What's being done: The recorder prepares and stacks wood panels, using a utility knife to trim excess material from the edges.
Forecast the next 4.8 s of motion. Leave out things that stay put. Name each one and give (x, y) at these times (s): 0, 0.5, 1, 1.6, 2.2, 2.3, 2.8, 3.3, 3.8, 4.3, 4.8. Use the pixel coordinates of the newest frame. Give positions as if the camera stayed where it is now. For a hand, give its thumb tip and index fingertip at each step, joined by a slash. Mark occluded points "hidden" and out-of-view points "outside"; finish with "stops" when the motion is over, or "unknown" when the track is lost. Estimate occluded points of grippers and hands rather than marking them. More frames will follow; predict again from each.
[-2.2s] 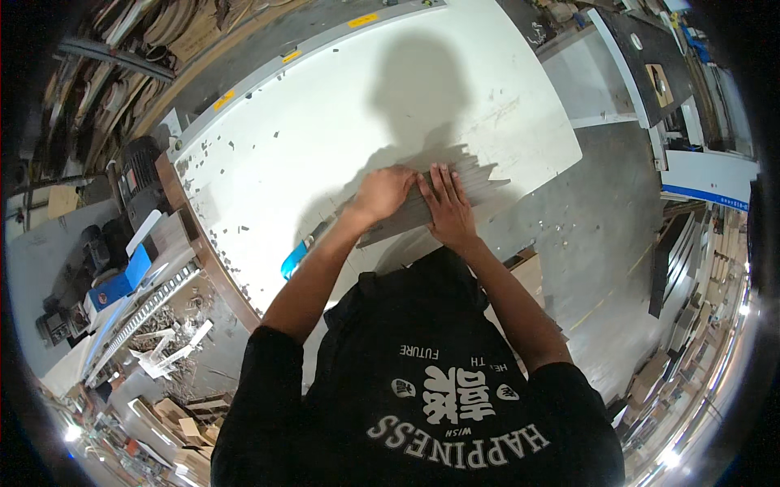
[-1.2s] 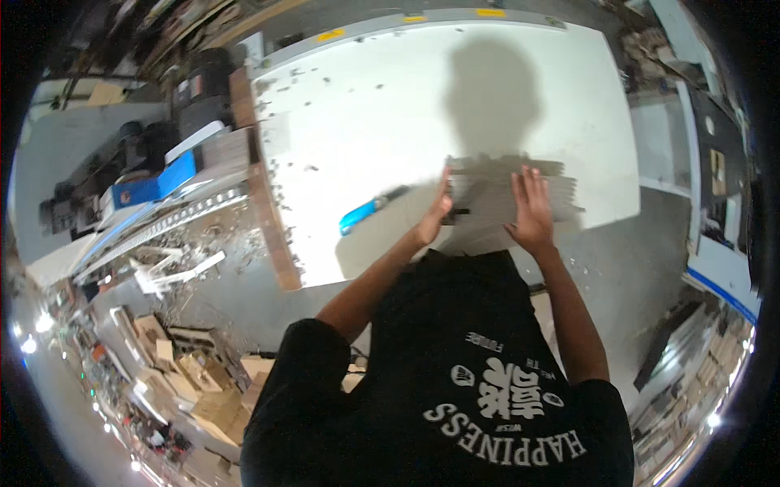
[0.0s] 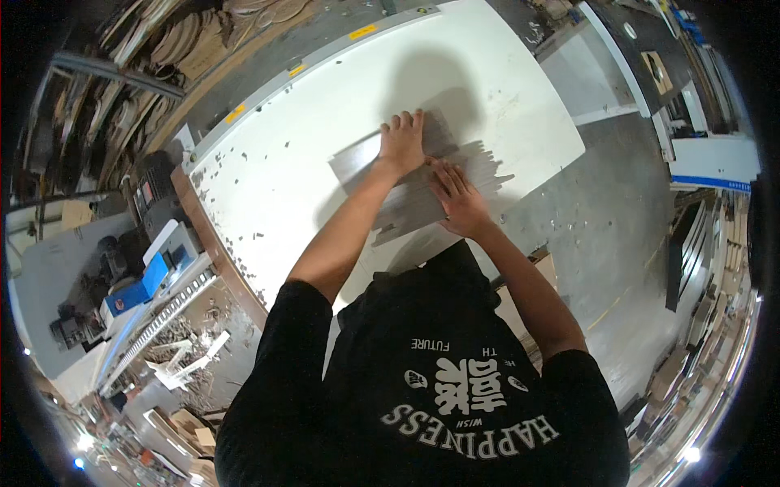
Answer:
stack of grey wood-grain panels: (436, 195) (429, 195) (422, 198) (428, 195) (421, 195) (426, 189) (432, 188) (432, 189) (436, 213) (416, 283) (417, 279)
left hand: (425, 157)/(410, 112) (347, 195)/(344, 181) (342, 225)/(359, 195) (332, 241)/(355, 218) (341, 238)/(322, 216) (397, 226)/(347, 198) (429, 222)/(415, 163) (429, 221)/(423, 157) (439, 244)/(396, 216) (436, 260)/(385, 293) (440, 264)/(387, 287)
right hand: (439, 220)/(426, 174) (447, 215)/(450, 161) (469, 208)/(474, 152) (515, 158)/(474, 161) (505, 157)/(476, 153) (494, 168)/(485, 145) (476, 203)/(462, 151) (468, 203)/(453, 155) (486, 197)/(437, 165) (442, 260)/(374, 300) (454, 272)/(378, 291)

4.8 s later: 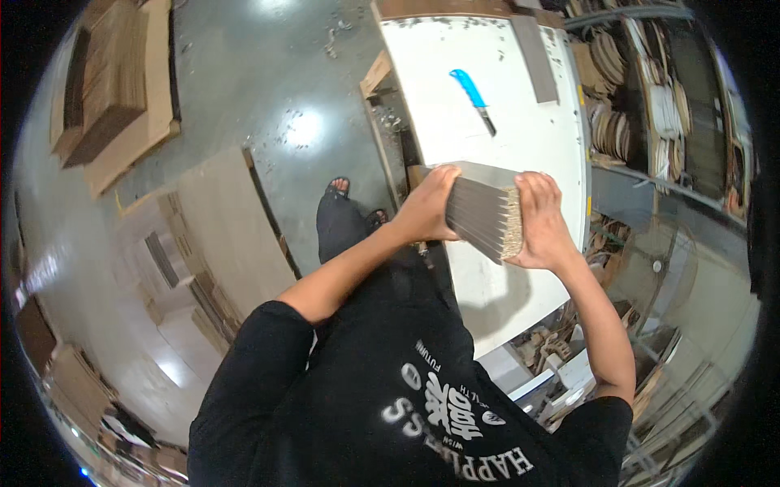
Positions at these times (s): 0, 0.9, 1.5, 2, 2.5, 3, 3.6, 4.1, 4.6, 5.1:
stack of grey wood-grain panels: (481, 209) (497, 218) (484, 213) (482, 216) (484, 209) stops
blue utility knife: (474, 99) (419, 160) (477, 177) (449, 218) (472, 189) (472, 278) (462, 272) (460, 244) (456, 235) (454, 212)
left hand: (460, 229)/(457, 170) (413, 149)/(413, 140) (484, 179)/(461, 169) (456, 197)/(446, 173) (481, 204)/(451, 178) (468, 286)/(462, 255) (460, 282)/(457, 252) (454, 255)/(453, 223) (454, 246)/(453, 213) (456, 222)/(451, 188)
right hand: (497, 252)/(519, 178) (490, 239)/(513, 177) (483, 228)/(503, 177) (480, 230)/(502, 176) (486, 223)/(505, 171) (482, 230)/(505, 170) stops

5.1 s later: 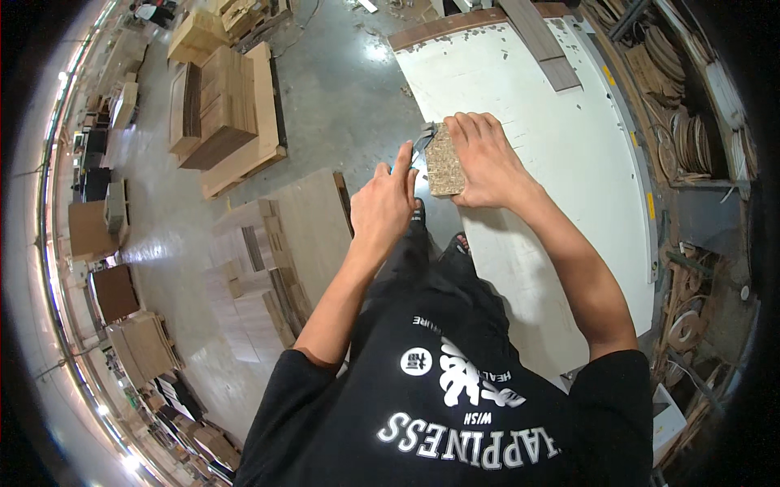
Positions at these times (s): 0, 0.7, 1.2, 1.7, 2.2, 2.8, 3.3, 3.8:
stack of grey wood-grain panels: (446, 161) (440, 160) (449, 162) (452, 178) (476, 154) (513, 229) (507, 261) (517, 260)
blue utility knife: (408, 164) (403, 150) (430, 109) (470, 91) stops
left hand: (412, 173)/(406, 146) (406, 161)/(402, 136) (431, 110)/(427, 102) (428, 206)/(445, 137) (439, 192)/(462, 121) (528, 204)/(512, 215) (548, 247)/(513, 254) (558, 231)/(540, 249)
right hand: (453, 192)/(452, 121) (449, 186)/(452, 119) (457, 193)/(458, 125) (460, 209)/(459, 137) (474, 180)/(505, 110) (514, 260)/(518, 255) (550, 298)/(512, 276) (556, 289)/(542, 254)

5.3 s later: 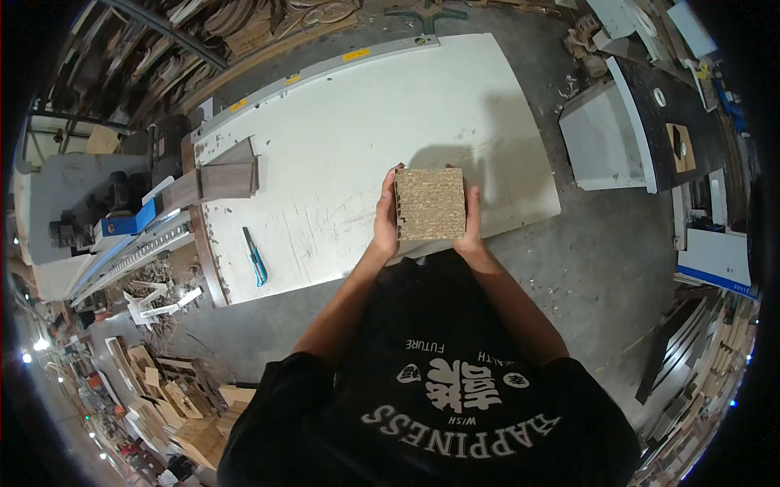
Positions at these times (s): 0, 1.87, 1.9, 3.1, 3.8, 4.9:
stack of grey wood-grain panels: (430, 205) (413, 209) (413, 209) (411, 203) (411, 208) (412, 209)
blue utility knife: (256, 258) (392, 155) (392, 155) (376, 235) (382, 268) (377, 206)
left hand: (384, 189)/(398, 168) (389, 168)/(378, 168) (390, 167)/(377, 168) (381, 246)/(365, 220) (400, 272)/(391, 241) (383, 209)/(379, 182)
right hand: (476, 187)/(448, 167) (407, 236)/(413, 171) (408, 235)/(414, 171) (411, 233)/(416, 159) (411, 237)/(411, 162) (412, 236)/(407, 164)

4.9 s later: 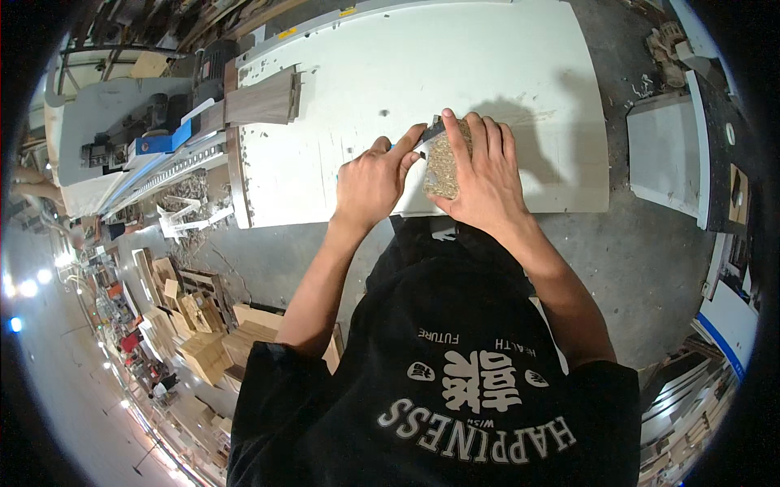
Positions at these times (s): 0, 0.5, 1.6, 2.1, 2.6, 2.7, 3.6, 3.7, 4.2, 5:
stack of grey wood-grain panels: (447, 161) (417, 182) (444, 158) (466, 159) (323, 295) (309, 331) (316, 446) (315, 446) (326, 446) (354, 443)
blue utility knife: (408, 149) (395, 104) (351, 151) (351, 151) (351, 151) (351, 151) hidden hidden hidden hidden
left hand: (416, 153)/(417, 124) (401, 109)/(400, 92) (456, 189)/(450, 118) (460, 194)/(454, 122) (384, 235)/(357, 211) (358, 259)/(335, 242) (333, 410)/(342, 400) (334, 412)/(343, 401) (342, 409)/(351, 398) (374, 409)/(388, 396)
right hand: (443, 189)/(449, 110) (441, 192)/(454, 119) (427, 270)/(414, 240) (499, 195)/(498, 174) (399, 207)/(382, 182) (357, 239)/(345, 213) (318, 409)/(323, 397) (319, 410)/(326, 397) (329, 415)/(336, 399) (362, 410)/(371, 395)

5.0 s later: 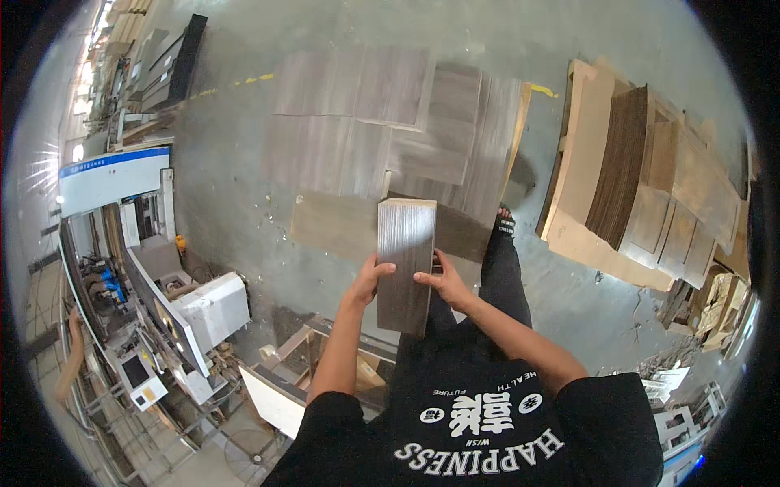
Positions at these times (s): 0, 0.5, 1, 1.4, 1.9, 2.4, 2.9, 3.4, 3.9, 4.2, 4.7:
stack of grey wood-grain panels: (406, 264) (416, 215) (413, 198) (413, 188) (407, 189) (397, 187) (397, 187) (397, 187) (408, 194) (411, 191) (417, 190)
single grey wood-grain panel: hidden hidden hidden hidden hidden hidden (394, 163) (376, 175) (380, 173) (371, 174) (381, 173)
left hand: (394, 268)/(394, 248) (421, 242)/(424, 235) (420, 217)/(425, 212) (417, 200)/(425, 198) (412, 196)/(420, 200) (417, 220)/(422, 222) (397, 191)/(397, 187) (367, 199)/(353, 200) (374, 196)/(378, 202) (364, 197)/(366, 202) (378, 202)/(381, 204)
right hand: (414, 277)/(426, 250) (436, 237)/(449, 221) (463, 200)/(481, 195) (460, 197)/(469, 203) (448, 197)/(473, 171) (445, 222)/(441, 188) (395, 203)/(417, 174) (447, 202)/(473, 196) (460, 201)/(476, 197) (460, 200)/(475, 200) (456, 195)/(468, 197)

